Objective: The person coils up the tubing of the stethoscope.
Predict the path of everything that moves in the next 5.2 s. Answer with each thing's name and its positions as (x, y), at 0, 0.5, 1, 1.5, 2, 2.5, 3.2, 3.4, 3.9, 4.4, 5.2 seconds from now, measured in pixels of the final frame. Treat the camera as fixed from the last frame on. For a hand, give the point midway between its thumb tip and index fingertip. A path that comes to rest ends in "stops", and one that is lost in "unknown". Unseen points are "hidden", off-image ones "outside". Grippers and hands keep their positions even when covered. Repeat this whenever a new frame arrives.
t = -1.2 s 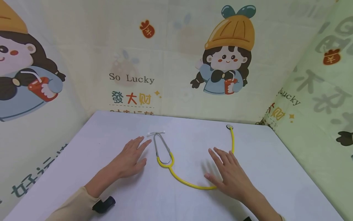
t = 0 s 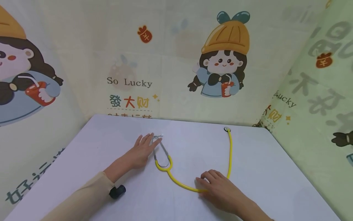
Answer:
yellow stethoscope: (172, 177) (172, 177) (172, 177) (172, 177) (173, 176) (178, 175) (182, 168) (182, 168) (186, 170) (187, 172) (191, 185)
left hand: (152, 148) (156, 150) (157, 151) (157, 151) (154, 150) (150, 152) (147, 158) (148, 158) (151, 164) (156, 172) (168, 188)
right hand: (198, 191) (201, 196) (201, 197) (202, 197) (203, 195) (207, 194) (207, 188) (205, 188) (201, 181) (194, 169) (187, 163)

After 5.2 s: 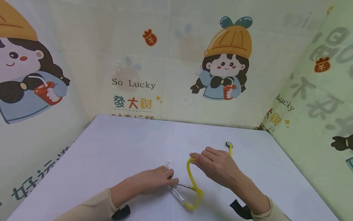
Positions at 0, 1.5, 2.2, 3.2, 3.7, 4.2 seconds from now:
yellow stethoscope: (194, 184) (204, 176) (197, 158) (191, 153) (189, 160) (187, 170)
left hand: (171, 187) (181, 179) (181, 163) (176, 163) (171, 167) (173, 172)
right hand: (191, 163) (189, 173) (183, 177) (187, 185) (191, 185) (191, 171)

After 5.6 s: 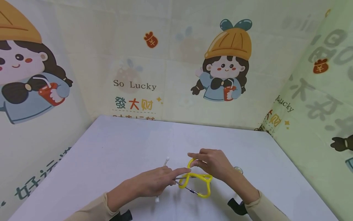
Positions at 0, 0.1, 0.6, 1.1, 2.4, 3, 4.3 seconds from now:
yellow stethoscope: (195, 176) (195, 176) (195, 168) (190, 156) (189, 159) (184, 154) (186, 172)
left hand: (177, 182) (178, 182) (180, 176) (177, 164) (180, 169) (175, 163) (176, 175)
right hand: (189, 163) (189, 164) (189, 168) (187, 170) (187, 173) (186, 172) (195, 177)

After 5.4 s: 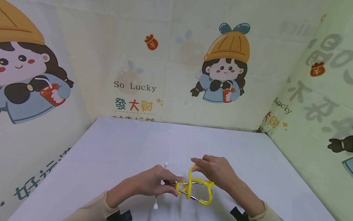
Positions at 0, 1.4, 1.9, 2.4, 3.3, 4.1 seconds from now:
yellow stethoscope: (190, 185) (178, 159) (175, 163) (182, 178) (189, 193) (188, 178)
left hand: (181, 191) (173, 163) (168, 168) (172, 181) (176, 197) (176, 181)
right hand: (192, 168) (190, 184) (196, 185) (196, 172) (191, 176) (191, 170)

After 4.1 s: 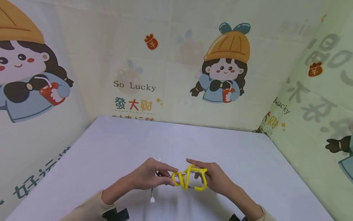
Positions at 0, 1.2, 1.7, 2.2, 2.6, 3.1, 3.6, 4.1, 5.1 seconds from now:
yellow stethoscope: (187, 178) (184, 156) (185, 156) (184, 158) (186, 159) (187, 160) (187, 159) (190, 162) (189, 165)
left hand: (175, 181) (176, 160) (177, 162) (176, 165) (178, 166) (178, 166) (179, 167) (181, 169) (179, 170)
right hand: (191, 170) (185, 171) (188, 174) (187, 178) (190, 170) (191, 168) (194, 166) (200, 172) (190, 168)

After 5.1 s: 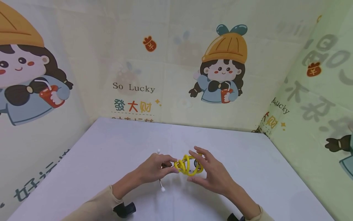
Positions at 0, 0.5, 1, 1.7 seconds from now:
left hand: (178, 170) (175, 169) (170, 163) (166, 168)

